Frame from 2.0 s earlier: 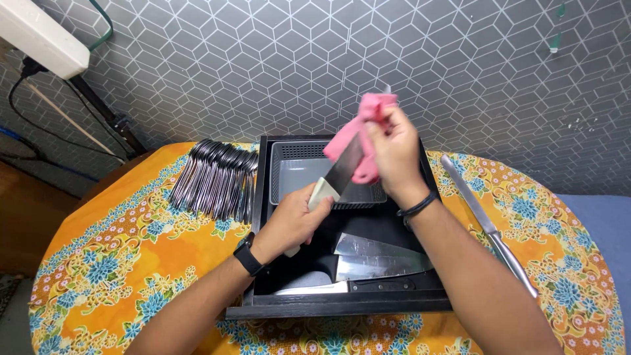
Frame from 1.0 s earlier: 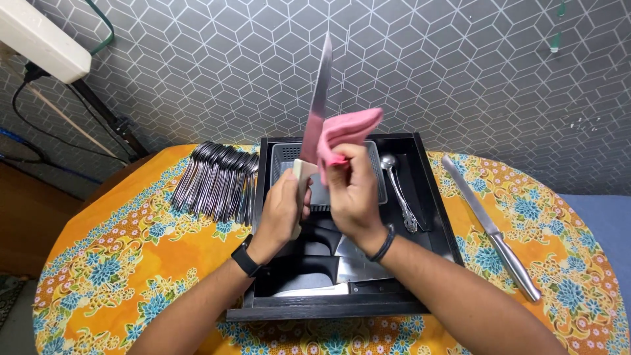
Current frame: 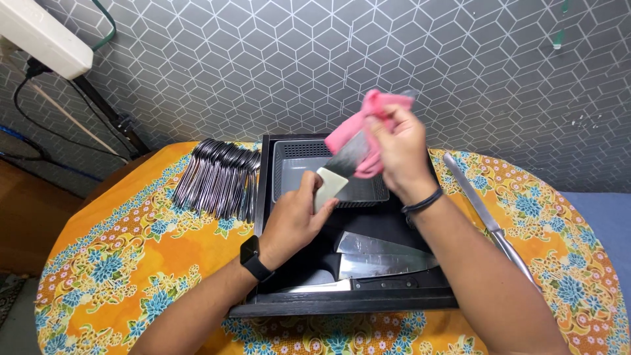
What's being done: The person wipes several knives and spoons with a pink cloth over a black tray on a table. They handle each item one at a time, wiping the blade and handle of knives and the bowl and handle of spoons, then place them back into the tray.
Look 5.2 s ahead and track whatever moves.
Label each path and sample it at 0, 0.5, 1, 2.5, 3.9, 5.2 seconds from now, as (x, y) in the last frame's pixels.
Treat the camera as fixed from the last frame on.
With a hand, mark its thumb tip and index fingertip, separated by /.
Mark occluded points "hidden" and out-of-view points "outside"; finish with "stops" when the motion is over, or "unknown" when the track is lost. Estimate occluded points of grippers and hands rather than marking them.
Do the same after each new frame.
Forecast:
pink cloth: (367, 130) (452, 96) (383, 146) (471, 156) (542, 288) (371, 249)
white-handled knife: (344, 163) (342, 152) (350, 168) (357, 257) (327, 273) (327, 273)
steel serrated bread knife: (489, 222) (489, 222) (489, 222) hidden (499, 231) (311, 178)
left hand: (336, 202)/(320, 189) (333, 195)/(316, 187) (329, 207)/(317, 187) (325, 277)/(324, 253) (337, 249)/(330, 234) (307, 165)/(303, 165)
right hand: (370, 120)/(371, 114) (484, 87)/(489, 81) (392, 134)/(391, 125) (494, 137)/(499, 127) (499, 257)/(523, 262) (326, 214)/(334, 224)

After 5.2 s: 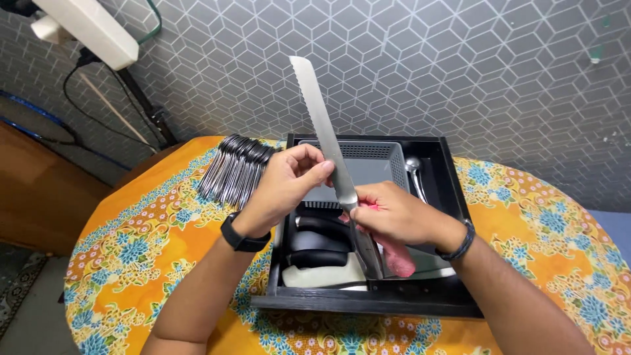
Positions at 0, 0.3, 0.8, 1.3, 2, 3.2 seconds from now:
pink cloth: (394, 251) (373, 254) (359, 248) (358, 250) (373, 195) (414, 133)
steel serrated bread knife: (338, 177) (332, 180) (336, 182) (336, 182) (360, 168) (354, 160)
left hand: (334, 165)/(330, 164) (329, 169)/(325, 172) (335, 175)/(332, 180) (339, 177)/(329, 183) (356, 196)/(360, 194) (352, 188)/(362, 179)
right hand: (351, 214)/(358, 224) (334, 209)/(332, 222) (337, 199)/(336, 216) (337, 202)/(343, 222) (388, 147)/(387, 159) (445, 121)/(443, 118)

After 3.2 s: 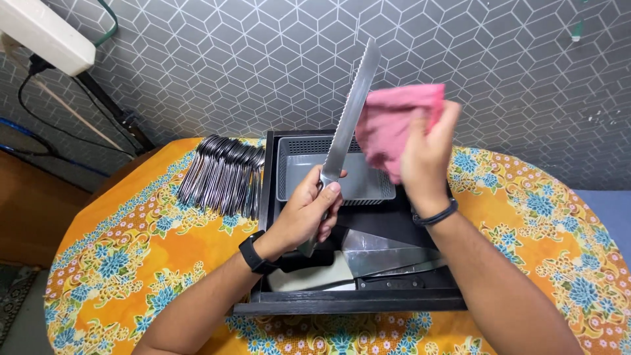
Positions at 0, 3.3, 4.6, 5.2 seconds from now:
pink cloth: (394, 126) (369, 150) (369, 124) (389, 127)
steel serrated bread knife: (336, 156) (358, 170) (346, 164) (353, 175)
left hand: (335, 185)/(346, 175) (344, 322)/(327, 320) (330, 208)/(328, 210) (337, 215)/(329, 220)
right hand: (424, 112)/(422, 109) (378, 128)/(375, 129) (375, 107)/(369, 101) (406, 108)/(397, 119)

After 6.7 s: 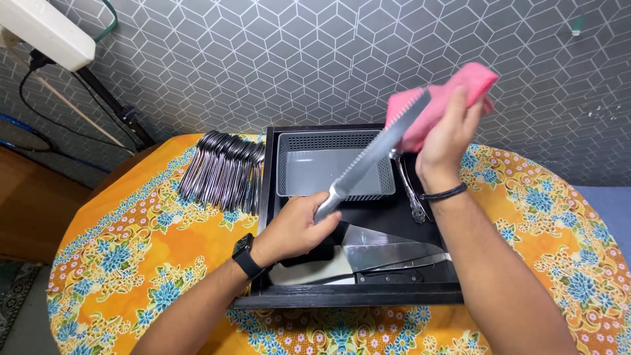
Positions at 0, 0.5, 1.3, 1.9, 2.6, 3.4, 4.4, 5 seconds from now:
pink cloth: (439, 106) (337, 158) (376, 121) (397, 116) (329, 155) (373, 126) (360, 132) (319, 152)
steel serrated bread knife: (357, 173) (347, 150) (332, 151) (353, 178) (333, 160) (325, 157) (327, 161) (322, 163)
left hand: (335, 214)/(325, 220) (330, 206)/(320, 205) (320, 187)/(322, 189) (335, 211)/(326, 219) (322, 193)/(320, 211) (318, 196)/(320, 210) (320, 197)/(320, 199) (315, 197)/(313, 205)
right hand: (458, 91)/(461, 83) (338, 156)/(342, 165) (389, 117)/(387, 102) (411, 104)/(410, 101) (334, 160)/(335, 156) (378, 128)/(377, 121) (361, 144)/(364, 144) (321, 183)/(303, 169)

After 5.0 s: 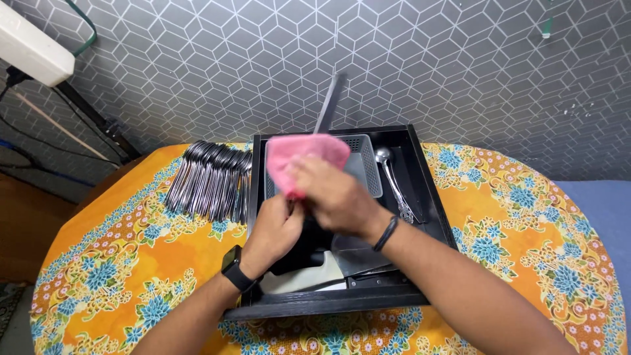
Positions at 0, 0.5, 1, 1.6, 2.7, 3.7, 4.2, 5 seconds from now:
pink cloth: (304, 158) (307, 156) (402, 109) (307, 163) (465, 117) (365, 136) (363, 141) (369, 130)
steel serrated bread knife: (308, 168) (311, 169) (332, 178) (312, 156) (342, 240) (348, 272) (346, 244) (342, 241)
left hand: (302, 202)/(301, 210) (305, 201)/(304, 223) (312, 205)/(314, 224) (312, 203)/(303, 187) (323, 255)/(313, 239) (323, 282)/(310, 269) (294, 249)/(312, 231) (304, 224)/(308, 216)
right hand: (307, 188)/(288, 175) (306, 189)/(290, 171) (416, 106)/(417, 97) (305, 168)/(299, 171) (499, 102)/(500, 84) (394, 106)/(385, 103) (387, 120)/(379, 115) (381, 122)/(387, 103)

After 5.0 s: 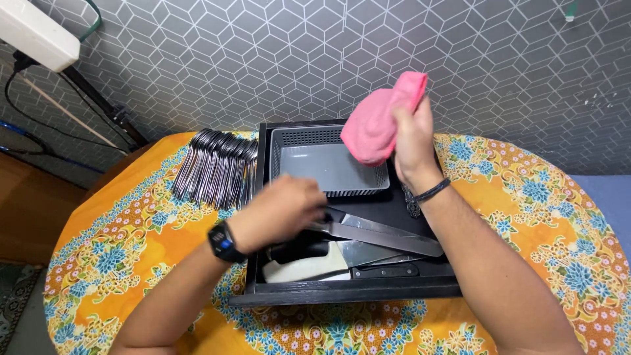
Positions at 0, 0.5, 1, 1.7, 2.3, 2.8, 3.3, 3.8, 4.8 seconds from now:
pink cloth: (381, 120) (347, 133) (442, 107) (322, 158) (329, 157) (335, 154) (341, 171) (339, 176) (338, 149)
bunch of steel spoons: (188, 165) (188, 165) (188, 165) (180, 157) (163, 139) (241, 134) (303, 140) (301, 145) (221, 140)
left hand: (311, 213)/(316, 206) (182, 133)/(173, 135) (190, 129)/(175, 134) (187, 148)/(185, 156) (178, 135)/(172, 140) (263, 132)/(255, 136) (320, 135)/(314, 137) (325, 145)/(333, 133) (207, 91)/(218, 99)
right hand: (393, 112)/(400, 92) (365, 131)/(365, 111) (468, 91)/(476, 89) (342, 142)/(336, 127) (350, 142)/(343, 127) (362, 139)/(355, 128) (358, 134)/(354, 131) (340, 125)/(335, 124) (356, 133)/(361, 123)

